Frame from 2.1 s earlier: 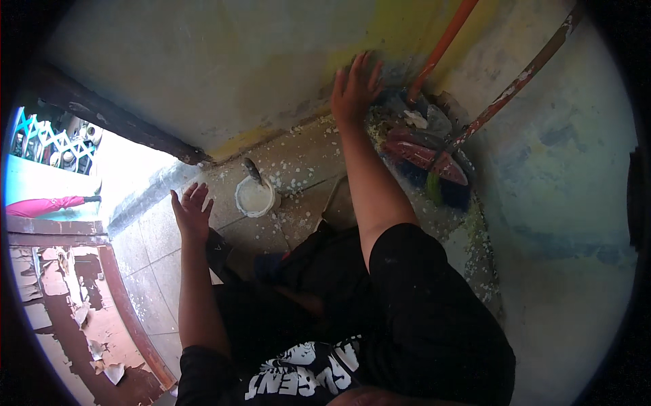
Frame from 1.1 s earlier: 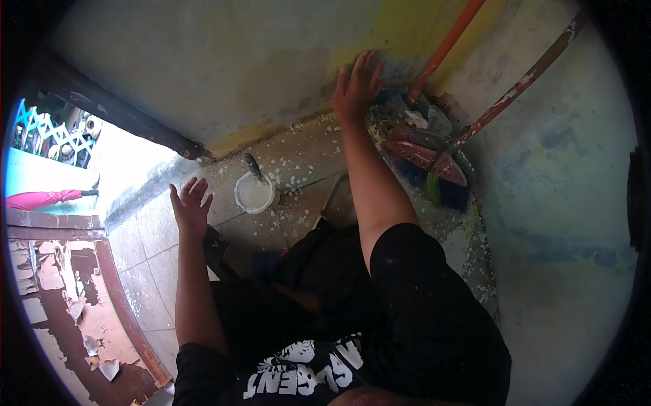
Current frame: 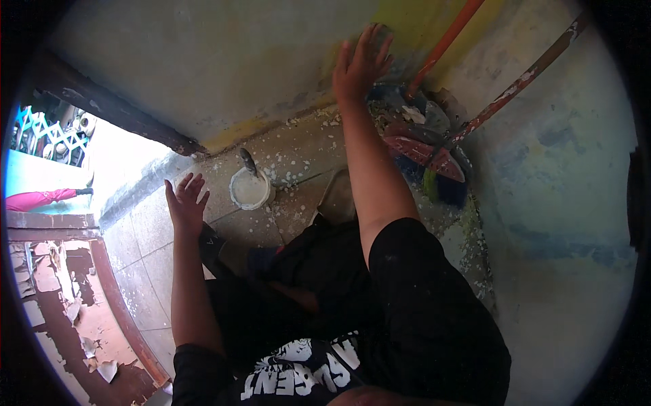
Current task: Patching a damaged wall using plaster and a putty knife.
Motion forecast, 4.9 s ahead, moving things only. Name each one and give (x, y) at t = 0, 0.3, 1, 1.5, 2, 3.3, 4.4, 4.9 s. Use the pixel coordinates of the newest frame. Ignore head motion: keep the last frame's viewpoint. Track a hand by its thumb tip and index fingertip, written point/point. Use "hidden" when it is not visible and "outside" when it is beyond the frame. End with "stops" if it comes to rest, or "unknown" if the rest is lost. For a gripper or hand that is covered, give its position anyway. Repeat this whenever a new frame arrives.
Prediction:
pale yellow sandpaper piece: (376, 43) (379, 37) (372, 50) (372, 59) (365, 44) (351, 82) (308, 171) (308, 171)
left hand: (166, 180)/(191, 172) (168, 179)/(193, 172) (168, 177)/(194, 170) (169, 176)/(196, 169) (168, 177)/(195, 170) (174, 173)/(200, 167) (194, 169)/(208, 171) (170, 184)/(191, 166)
right hand: (344, 45)/(370, 28) (347, 43)/(373, 26) (344, 50)/(368, 32) (347, 56)/(368, 37) (346, 50)/(370, 31) (333, 77)/(353, 56) (382, 33)/(384, 31) (324, 101)/(276, 116)

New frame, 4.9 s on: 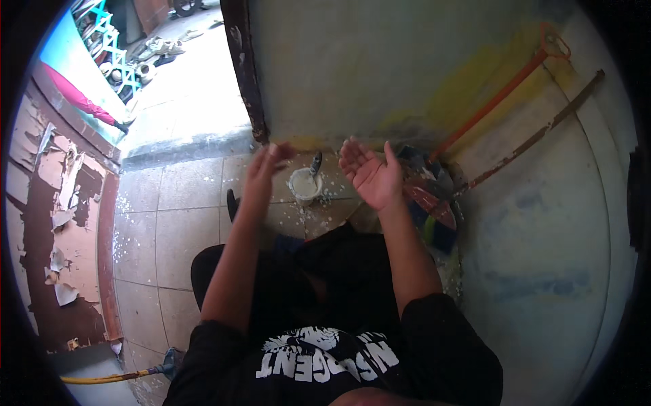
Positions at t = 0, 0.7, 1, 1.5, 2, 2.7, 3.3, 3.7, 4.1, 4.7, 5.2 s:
left hand: (271, 146)/(284, 144) (311, 175)/(313, 158) (309, 181)/(313, 160) (320, 189)/(322, 178) (341, 231)/(340, 224) (324, 243)/(320, 231) (328, 245)/(321, 231) (330, 245)/(320, 233) (333, 249)/(322, 235) (340, 227)/(322, 230) (338, 226)/(317, 235)
right hand: (390, 141)/(358, 138) (351, 156)/(299, 165) (350, 156)/(301, 168) (376, 157)/(372, 157) (370, 167)/(373, 167) (358, 168)/(361, 171) (346, 221)/(343, 222) (370, 197)/(374, 196) (320, 157)/(321, 155) (310, 164)/(312, 162) (317, 152)/(319, 153)

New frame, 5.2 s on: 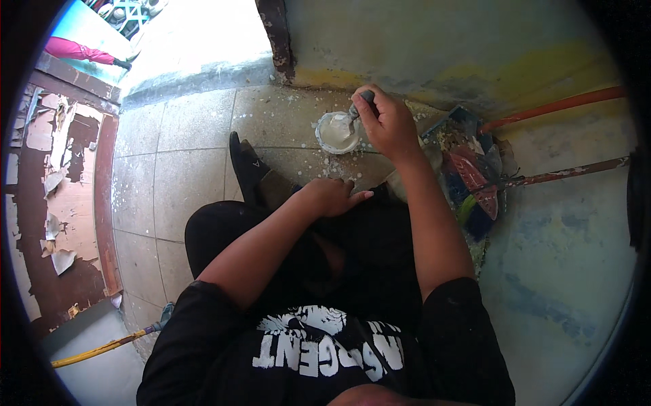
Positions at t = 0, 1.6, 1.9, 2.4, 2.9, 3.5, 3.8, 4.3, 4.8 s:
paint brush with grey handle: (357, 110) (355, 119) (349, 119) (349, 116) (358, 114) (375, 114) (380, 112) (388, 111) (439, 78)
left hand: (368, 192)/(340, 194) (369, 193)/(352, 179) (368, 194)/(350, 187) (367, 194)/(348, 192) (368, 194)/(348, 194) (362, 194)/(339, 191) stops
right hand: (358, 96)/(361, 97) (351, 104)/(358, 106) (348, 106)/(355, 107) (356, 96)/(365, 102) (373, 88)/(380, 96) (414, 84)/(407, 92) (417, 83)/(412, 93) (431, 94)/(424, 100) (483, 98)/(475, 103)

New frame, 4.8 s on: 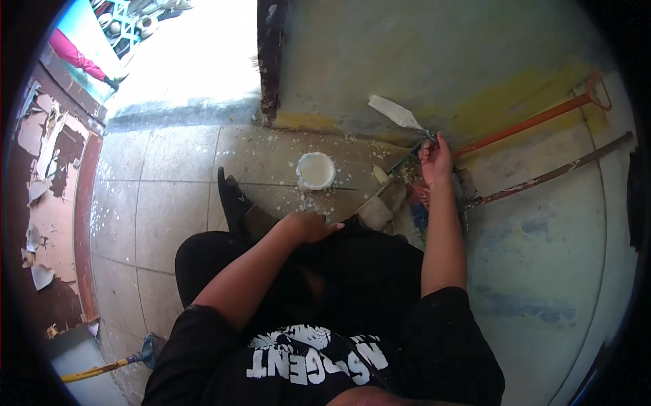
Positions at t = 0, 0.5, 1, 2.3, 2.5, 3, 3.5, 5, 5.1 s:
paint brush with grey handle: (404, 119) (426, 138) (428, 143) (460, 148) (465, 153) (449, 151) (386, 143) (464, 145) (463, 146)
right hand: (443, 133)/(436, 138) (455, 158)/(449, 158) (454, 162)/(448, 159) (474, 167)/(471, 167) (477, 168)/(473, 169) (459, 156)/(456, 156) (392, 150)/(395, 143) (469, 155)/(469, 151) (470, 156)/(468, 153)

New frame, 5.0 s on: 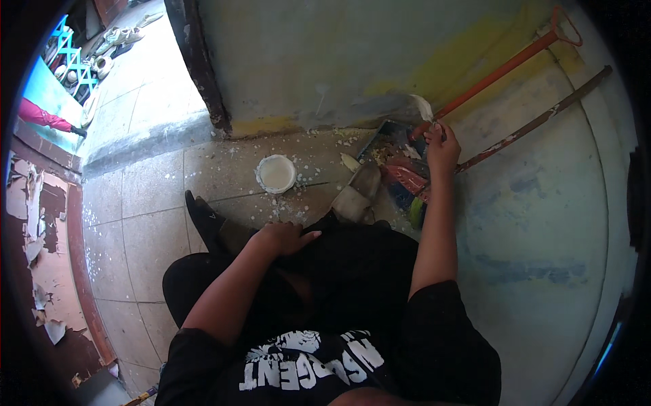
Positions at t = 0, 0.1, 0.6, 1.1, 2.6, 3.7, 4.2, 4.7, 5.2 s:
paint brush with grey handle: (428, 115) (428, 116) (408, 124) (352, 131) (358, 115) (315, 124) (388, 109) (372, 121) (280, 130)
right hand: (436, 124)/(435, 119) (437, 125)/(436, 122) (415, 125)/(411, 126) (368, 135)/(366, 129) (382, 132)/(375, 124) (337, 146)/(336, 130) (401, 130)/(400, 120) (372, 133)/(376, 126) (297, 147)/(298, 139)

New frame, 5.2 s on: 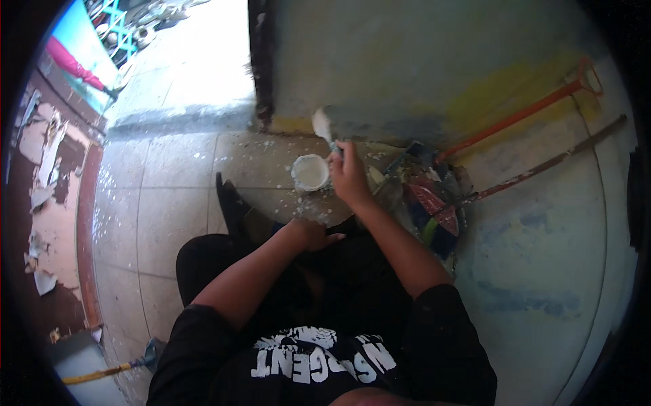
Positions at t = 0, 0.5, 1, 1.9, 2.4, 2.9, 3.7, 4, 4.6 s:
paint brush with grey handle: (325, 131) (408, 142) (357, 124) (407, 145) (378, 146) (352, 143) (362, 138) (370, 137) (355, 137)
left hand: (346, 234)/(318, 234) (350, 231)/(327, 226) (352, 232)/(331, 224) (350, 233)/(325, 226) (352, 235)/(324, 230) (352, 236)/(324, 231) (352, 234)/(324, 229) (351, 236)/(323, 232) (353, 234)/(326, 228)
right hand: (339, 150)/(340, 143) (422, 148)/(419, 145) (370, 135)/(368, 132) (414, 162)/(410, 154) (382, 157)/(381, 154) (366, 157)/(367, 149) (372, 149)/(376, 140) (376, 150)/(379, 138) (371, 149)/(373, 138)

